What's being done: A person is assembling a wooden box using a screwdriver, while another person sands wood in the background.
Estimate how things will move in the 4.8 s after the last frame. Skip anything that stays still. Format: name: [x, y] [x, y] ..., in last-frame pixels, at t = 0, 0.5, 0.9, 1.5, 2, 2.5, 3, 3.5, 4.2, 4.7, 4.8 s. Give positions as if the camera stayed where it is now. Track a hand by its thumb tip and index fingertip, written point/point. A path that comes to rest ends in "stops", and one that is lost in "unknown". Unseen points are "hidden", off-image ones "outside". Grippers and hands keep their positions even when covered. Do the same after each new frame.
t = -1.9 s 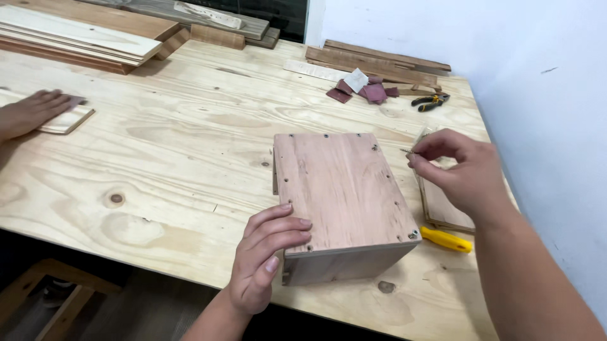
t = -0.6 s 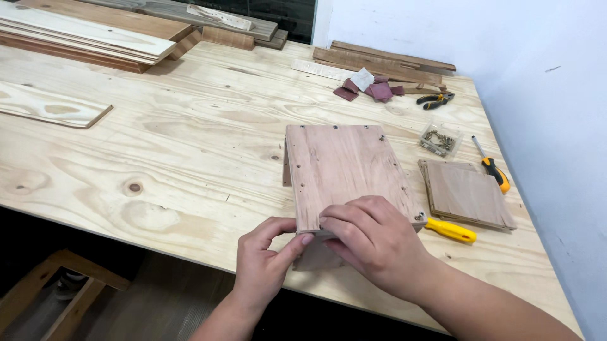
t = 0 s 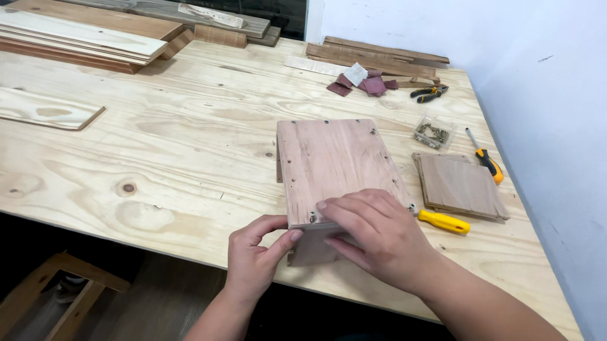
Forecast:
yellow screwdriver: [434, 219] [430, 218] [539, 134] [371, 129] [364, 131] [326, 126] [330, 125] [329, 123] [336, 125] stops
left hand: [298, 231]/[296, 223] [287, 230]/[294, 209] [293, 232]/[296, 210] [293, 233]/[295, 212] [292, 232]/[296, 211] [347, 91]/[330, 71] [334, 67]/[361, 22] [336, 48]/[371, 64] [379, 73]/[352, 57] [381, 73]/[355, 51] [354, 71]/[369, 58]
right hand: [325, 234]/[323, 208] [440, 229]/[439, 213] [563, 131]/[574, 116] [371, 114]/[379, 109] [362, 119]/[372, 107] [306, 122]/[295, 92] [329, 137]/[333, 129] [330, 136]/[323, 120] [308, 156]/[333, 136] [312, 167]/[328, 136] [331, 146]/[314, 147]

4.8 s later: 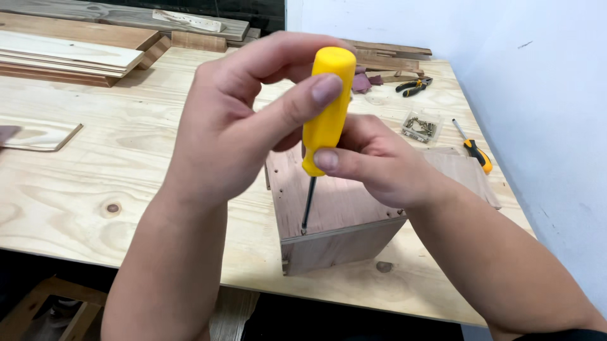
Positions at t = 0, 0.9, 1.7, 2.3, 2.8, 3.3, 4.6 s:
wooden box: [334, 194] [334, 194] [334, 194] [334, 199] [330, 200] [366, 185] [413, 187]
yellow screwdriver: [322, 137] [317, 134] [310, 146] [310, 146] [461, 175] [463, 183] [515, 194]
small metal screw: [303, 230] [302, 231] [307, 256] [308, 256] [300, 253] [329, 216] [373, 206]
left hand: [334, 81]/[349, 64] [329, 80]/[341, 70] [320, 78]/[329, 67] [312, 269]/[280, 224] [304, 265]/[287, 230] [341, 227]/[315, 195] [405, 238]/[359, 179]
right hand: [317, 156]/[300, 156] [315, 146]/[292, 142] [304, 170]/[295, 162] [303, 166]/[298, 164] [441, 175]/[423, 175] [427, 185]/[455, 197] [481, 186]/[501, 200]

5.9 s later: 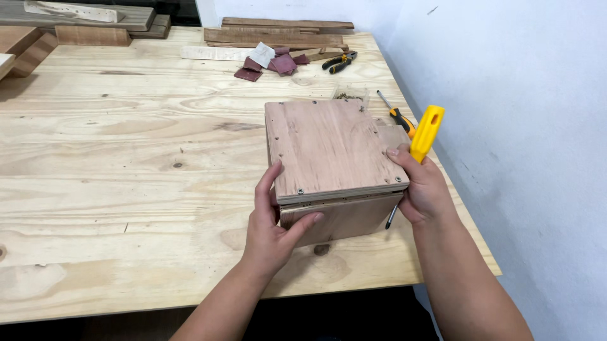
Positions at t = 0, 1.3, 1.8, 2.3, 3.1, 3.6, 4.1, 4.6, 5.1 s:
yellow screwdriver: [418, 154] [410, 163] [433, 230] [419, 224] [427, 195] [426, 192] [426, 193] [439, 196] [433, 210]
left hand: [320, 220]/[277, 167] [311, 221]/[290, 182] [299, 217]/[282, 180] [315, 213]/[296, 195] [291, 209]/[295, 208] [293, 209]/[275, 184] [312, 217]/[281, 177] [307, 217]/[286, 181] [294, 214]/[280, 182]
right hand: [393, 151]/[398, 157] [394, 160]/[392, 164] [394, 216]/[411, 228] [382, 210]/[399, 228] [410, 188]/[408, 192] [407, 187]/[408, 192] [408, 188]/[407, 192] [412, 190]/[414, 196] [395, 195]/[410, 208]

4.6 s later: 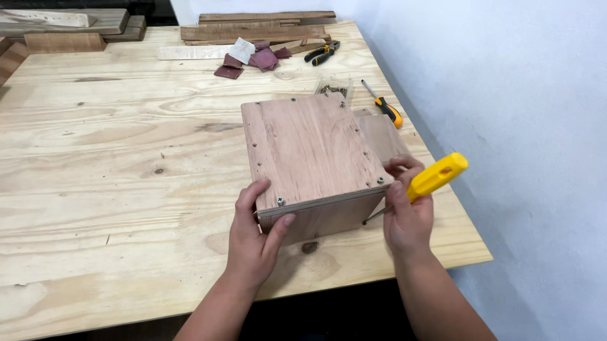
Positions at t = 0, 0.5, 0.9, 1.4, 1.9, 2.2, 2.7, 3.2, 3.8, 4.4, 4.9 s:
wooden box: [314, 164] [311, 164] [311, 163] [311, 165] [297, 162] [302, 159] [299, 160] [287, 161] [288, 163] [296, 162] [302, 164]
yellow screwdriver: [422, 186] [416, 201] [415, 205] [415, 198] [408, 113] [358, 91] [324, 90] [282, 88] [255, 93] [298, 97] [287, 101]
small metal screw: [281, 202] [279, 201] [279, 200] [277, 203] [262, 202] [273, 200] [272, 201] [272, 201] [272, 201] [273, 203] [261, 203]
left hand: [288, 217]/[265, 182] [275, 215]/[258, 183] [278, 216]/[269, 192] [301, 220]/[283, 189] [277, 210]/[275, 190] [281, 217]/[265, 208] [279, 212]/[268, 208] [273, 213]/[268, 190] [278, 215]/[266, 192] stops
right hand: [394, 181]/[397, 187] [377, 188]/[394, 200] [378, 188]/[394, 200] [372, 188]/[396, 203] [401, 106]/[390, 123] [343, 92]/[337, 117] [301, 96]/[307, 121] [256, 99]/[279, 123] [237, 107]/[259, 132] [257, 131]/[306, 119] [285, 63]/[255, 15]

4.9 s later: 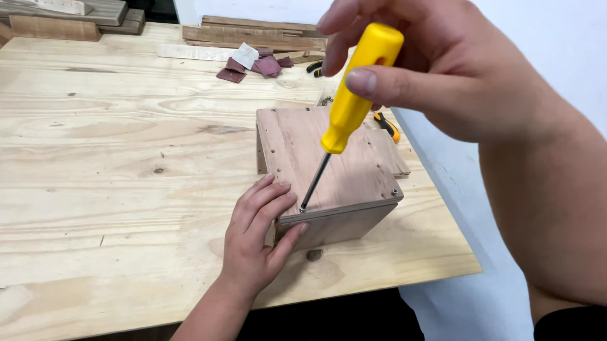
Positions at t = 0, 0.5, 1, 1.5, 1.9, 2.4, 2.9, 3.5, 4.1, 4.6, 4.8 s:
yellow screwdriver: [347, 114] [344, 117] [346, 121] [336, 132] [327, 126] [336, 126] [336, 129] [338, 127] [338, 135] [341, 127] [332, 126]
right hand: [355, 79]/[327, 32] [325, 56]/[383, 70] [338, 102]/[347, 85] [356, 134]/[338, 88] [335, 65]/[302, 90] [290, 50]/[356, 75] [319, 103]/[384, 93] [354, 107]/[327, 90] [370, 94]/[320, 97] [308, 31]/[391, 78] [299, 53]/[342, 84]

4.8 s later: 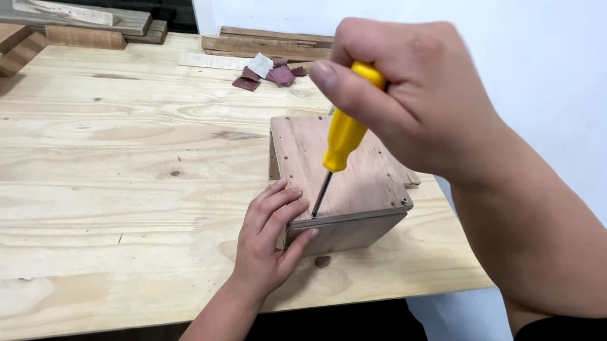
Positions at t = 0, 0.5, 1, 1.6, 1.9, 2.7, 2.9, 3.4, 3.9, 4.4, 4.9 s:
yellow screwdriver: [345, 134] [351, 139] [338, 129] [342, 132] [342, 133] [342, 135] [460, 118] [436, 213] [411, 227] [403, 228] [411, 227]
small metal screw: [313, 215] [314, 217] [314, 214] [313, 211] [312, 213] [309, 210] [309, 210] [309, 210] [298, 207] [288, 203] hidden
left hand: [313, 228]/[305, 204] [314, 229]/[306, 206] [310, 228]/[296, 198] [308, 213]/[312, 221] [315, 216]/[314, 214] [320, 221]/[312, 209] [319, 221]/[312, 214] [290, 211]/[274, 168] [315, 204]/[311, 189] [308, 196]/[300, 182] [371, 212]/[355, 183]
right hand: [318, 66]/[356, 95] [372, 122]/[360, 86] [327, 101]/[364, 79] [338, 112]/[344, 87] [324, 111]/[352, 94] [322, 117]/[357, 115] [520, 101]/[509, 78] [412, 194]/[400, 184] [382, 220]/[395, 188] [374, 223]/[389, 193] [381, 221]/[387, 196]

